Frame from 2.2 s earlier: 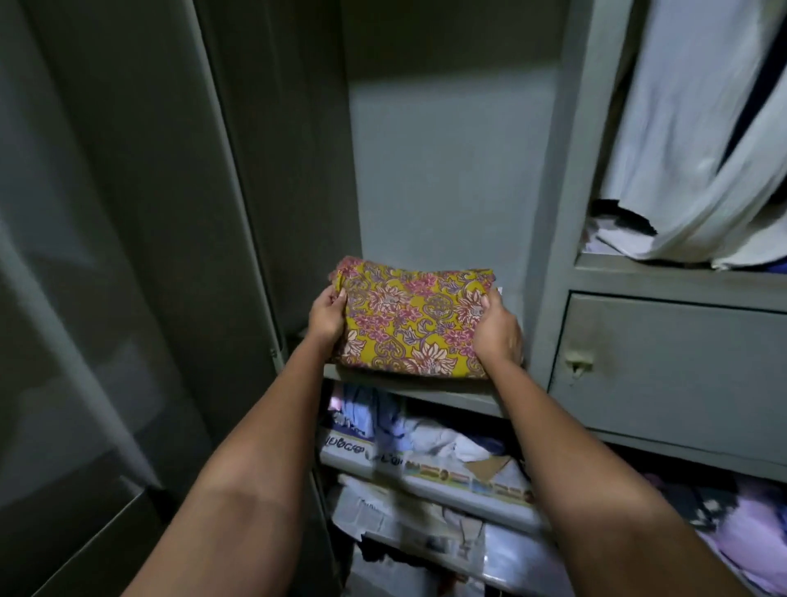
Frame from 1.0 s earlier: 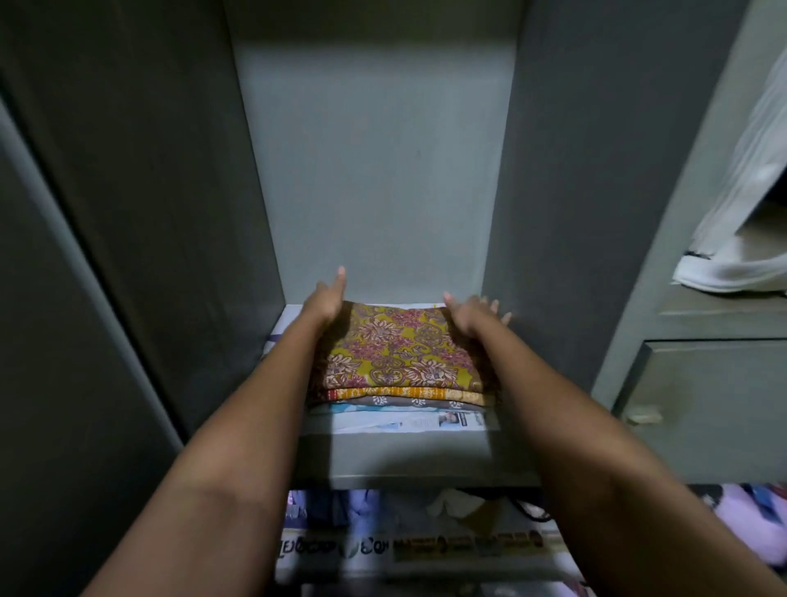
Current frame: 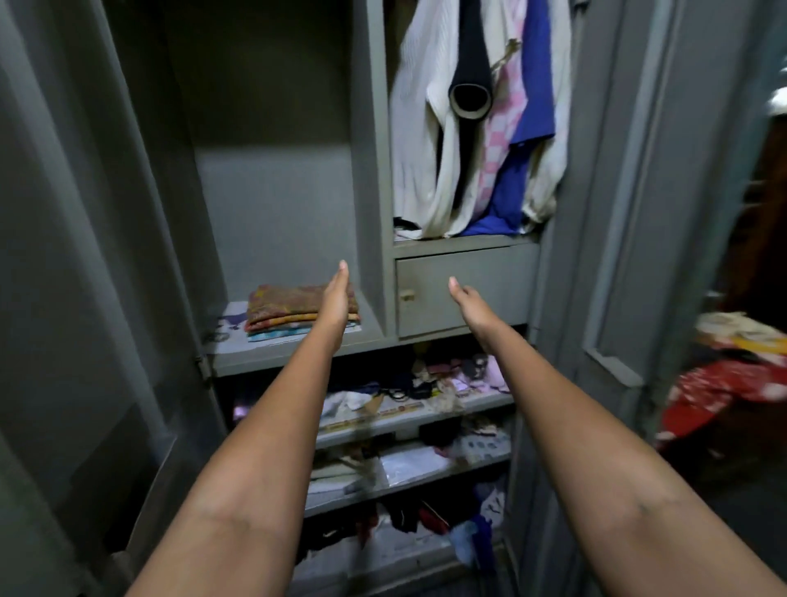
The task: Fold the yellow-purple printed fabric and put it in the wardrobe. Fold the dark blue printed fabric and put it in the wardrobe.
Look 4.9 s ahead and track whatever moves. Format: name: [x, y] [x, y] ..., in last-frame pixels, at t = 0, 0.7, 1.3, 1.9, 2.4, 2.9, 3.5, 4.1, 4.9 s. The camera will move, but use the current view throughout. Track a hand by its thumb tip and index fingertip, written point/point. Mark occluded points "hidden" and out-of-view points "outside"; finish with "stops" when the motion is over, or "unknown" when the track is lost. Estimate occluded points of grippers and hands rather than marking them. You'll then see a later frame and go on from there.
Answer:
left hand: [349, 255]/[352, 275] outside outside outside outside outside unknown
right hand: [447, 277]/[459, 285] outside outside outside outside unknown

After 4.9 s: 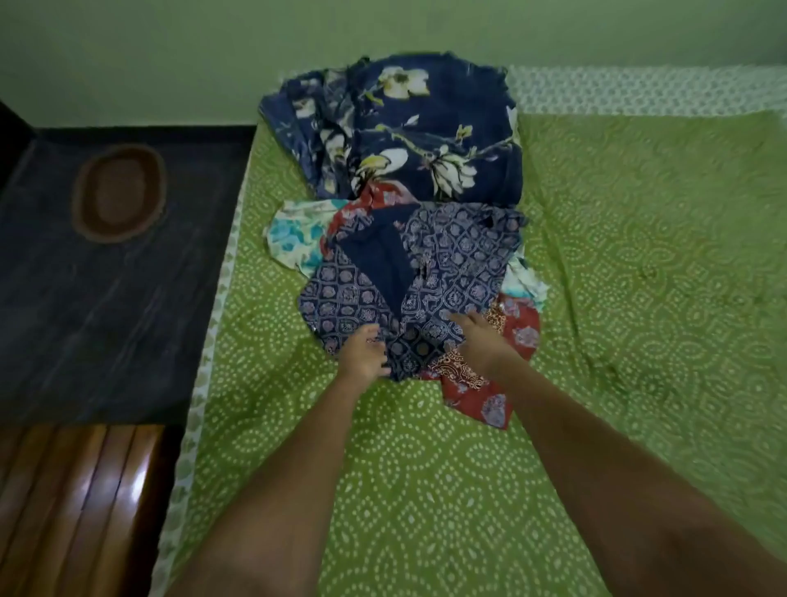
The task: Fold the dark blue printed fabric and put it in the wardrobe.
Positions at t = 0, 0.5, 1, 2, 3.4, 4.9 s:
dark blue printed fabric: [408, 281] [406, 280] [397, 239] hidden [215, 518] [360, 444]
left hand: [386, 346]/[378, 328] [418, 373]/[413, 373] [210, 89]/[218, 116] unknown
right hand: [470, 345]/[445, 308] [439, 353]/[431, 348] [617, 39]/[570, 61] unknown

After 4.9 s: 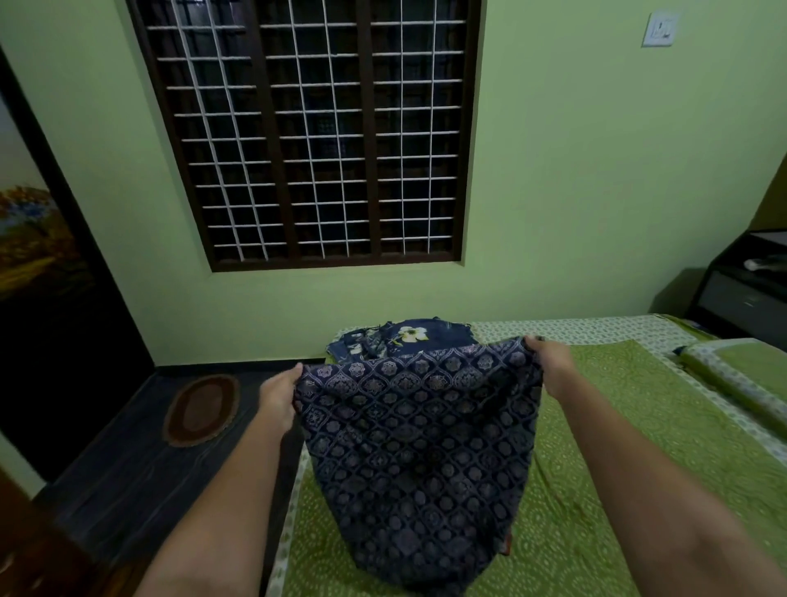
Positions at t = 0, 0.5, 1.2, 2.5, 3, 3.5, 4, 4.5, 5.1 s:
dark blue printed fabric: [421, 455] [427, 389] [426, 404] [432, 337] [448, 337] [453, 377] [433, 368] [634, 477] [762, 546]
left hand: [309, 368]/[310, 380] [289, 260]/[290, 272] [297, 289]/[296, 297] [243, 183]/[251, 181] [490, 129]/[483, 138] [438, 183]/[442, 182] [402, 254]/[408, 250] [621, 341]/[609, 338] outside
right hand: [520, 341]/[525, 354] [554, 239]/[556, 255] [548, 292]/[553, 292] [670, 157]/[660, 162] [479, 126]/[482, 128] [472, 241]/[435, 230] [535, 316]/[543, 311] outside outside

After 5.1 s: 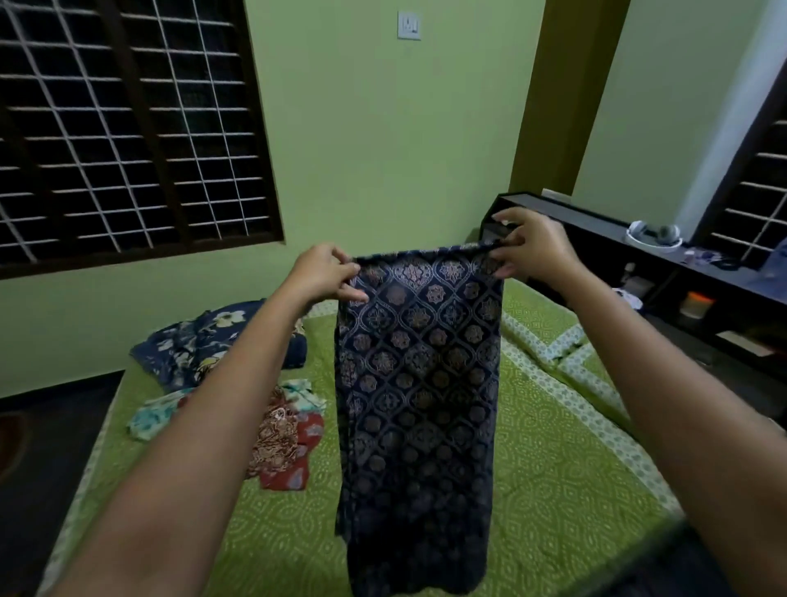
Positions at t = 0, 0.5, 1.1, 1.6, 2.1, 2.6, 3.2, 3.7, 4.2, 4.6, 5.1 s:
dark blue printed fabric: [418, 412] [428, 317] [419, 423] [426, 515] [431, 527] [431, 527] [431, 527] [438, 532] [457, 514] [468, 499] [468, 493]
left hand: [362, 277]/[357, 274] [393, 245]/[389, 245] [403, 477]/[411, 462] [424, 558]/[427, 559] [442, 447]/[433, 434] [429, 423]/[422, 406] [451, 558]/[449, 532] [385, 426]/[383, 441] [329, 466]/[327, 474] [329, 475]/[320, 468] [344, 450]/[341, 460]
right hand: [488, 271]/[491, 250] [481, 239]/[476, 237] [477, 447]/[470, 447] [494, 563]/[494, 569] [442, 452]/[440, 437] [436, 418]/[430, 406] [455, 520]/[454, 500] [440, 463]/[445, 464] [357, 458]/[365, 446] [341, 478]/[340, 455] [340, 462]/[345, 450]

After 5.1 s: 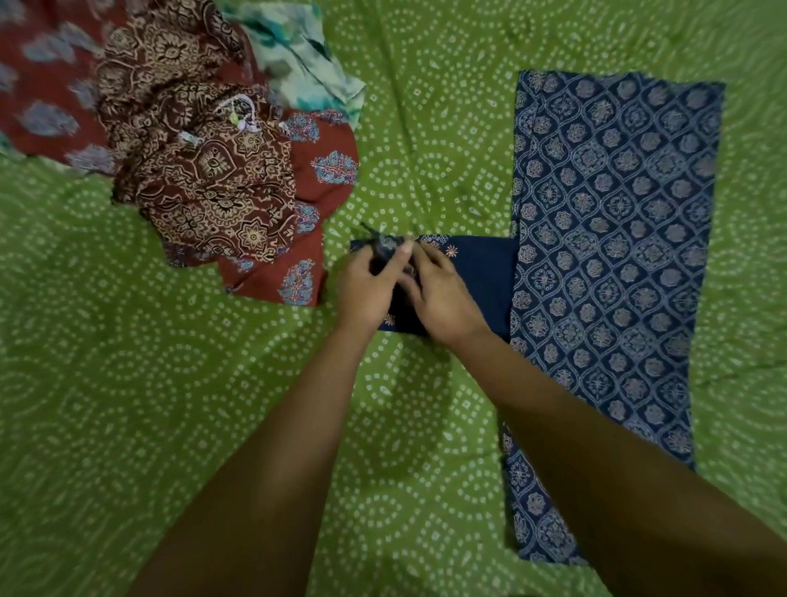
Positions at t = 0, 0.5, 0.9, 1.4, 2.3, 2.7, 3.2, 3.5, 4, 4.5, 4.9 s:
dark blue printed fabric: [605, 302] [599, 308] [593, 311] [584, 312] [539, 310] [537, 312] [548, 307] [551, 312] [576, 231] [567, 292] [564, 287]
left hand: [410, 247]/[402, 264] [381, 233]/[366, 264] [359, 263]/[331, 268] [456, 244]/[439, 251] [539, 304]/[502, 261] [500, 435]/[554, 419] [504, 445]/[562, 434] [523, 436]/[556, 438] [588, 273]/[544, 291] [564, 404]/[521, 423] [552, 298]/[536, 299]
right hand: [399, 270]/[409, 234] [465, 303]/[457, 246] [460, 319]/[481, 269] [528, 262]/[501, 250] [687, 384]/[691, 358] [683, 457]/[632, 423] [682, 451]/[631, 424] [681, 459]/[629, 431] [688, 301]/[663, 324] [676, 418]/[659, 416] [668, 320]/[662, 321]

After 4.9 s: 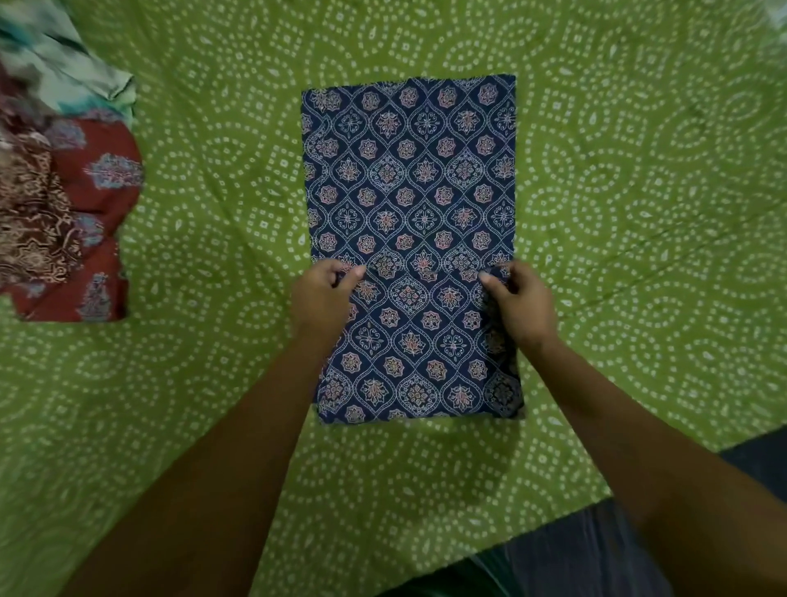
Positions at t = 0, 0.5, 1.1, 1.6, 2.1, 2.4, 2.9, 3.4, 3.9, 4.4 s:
dark blue printed fabric: [413, 252] [413, 251] [415, 247] [413, 167] [410, 166] [412, 162] [412, 165] [531, 96] hidden hidden
left hand: [360, 269]/[350, 273] [328, 281]/[343, 255] [333, 301]/[380, 282] [344, 188]/[337, 225] [333, 141]/[305, 138] [415, 167]/[394, 123] [324, 160]/[297, 185] outside/[325, 16] unknown
right hand: [483, 272]/[490, 273] [512, 291]/[515, 249] [512, 301]/[451, 287] [486, 184]/[490, 203] [488, 115]/[520, 98] [432, 150]/[450, 105] [517, 156]/[527, 162] outside/[748, 80] unknown

